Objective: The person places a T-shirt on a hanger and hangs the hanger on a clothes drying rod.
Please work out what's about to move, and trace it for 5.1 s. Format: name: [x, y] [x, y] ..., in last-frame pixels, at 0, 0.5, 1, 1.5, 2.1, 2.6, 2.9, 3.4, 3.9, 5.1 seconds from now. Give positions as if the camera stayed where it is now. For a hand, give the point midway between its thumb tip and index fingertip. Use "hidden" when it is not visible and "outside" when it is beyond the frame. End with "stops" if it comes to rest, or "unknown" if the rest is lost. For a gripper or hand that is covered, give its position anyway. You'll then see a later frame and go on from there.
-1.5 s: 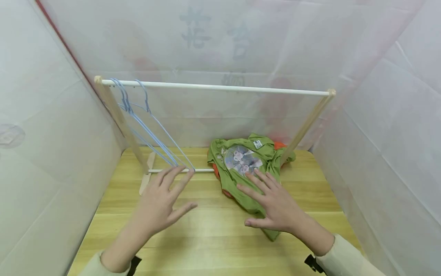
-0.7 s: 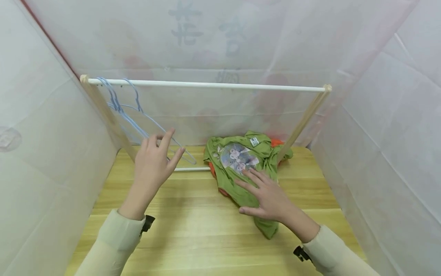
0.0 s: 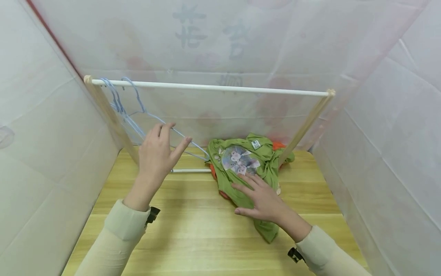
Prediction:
light blue hanger: [157, 119] [168, 125] [180, 159] [191, 180] [189, 182] [188, 188] [187, 189] [190, 192] [194, 192] [190, 199]
left hand: [184, 131] [194, 142] [197, 184] [194, 195] [187, 202] [183, 213] [182, 215] [184, 218] [186, 219] [180, 223]
right hand: [236, 199] [236, 198] [235, 191] [225, 189] [227, 203] [215, 180] [213, 169] [221, 164] [222, 165] [226, 163]

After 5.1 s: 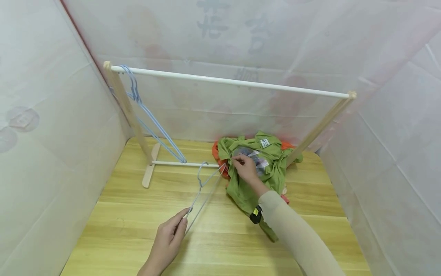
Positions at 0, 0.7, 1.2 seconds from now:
light blue hanger: [202, 193] [205, 191] [210, 184]
left hand: [190, 216] [193, 214] [202, 204]

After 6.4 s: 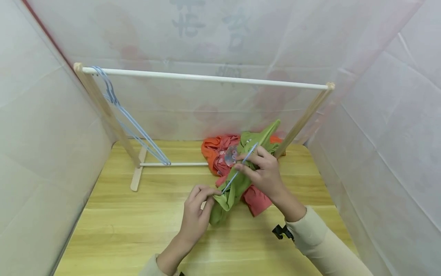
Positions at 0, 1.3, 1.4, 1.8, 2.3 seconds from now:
light blue hanger: [243, 163] [242, 167] [241, 167] [237, 159] [236, 153]
left hand: [218, 197] [208, 179] [209, 186] [216, 179] [234, 182]
right hand: [239, 166] [245, 159] [243, 161] [232, 171] [234, 164]

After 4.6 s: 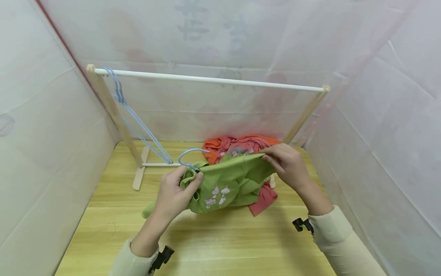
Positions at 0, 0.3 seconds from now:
right hand: [265, 156] [247, 161]

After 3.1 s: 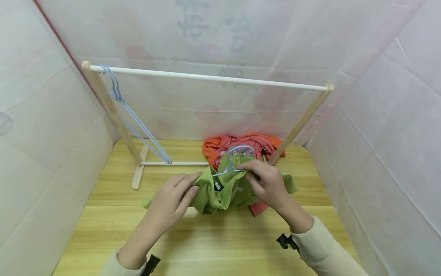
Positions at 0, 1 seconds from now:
light blue hanger: [229, 170] [259, 157]
green printed T-shirt: [227, 192] [220, 185]
left hand: [202, 183] [169, 189]
right hand: [246, 171] [274, 159]

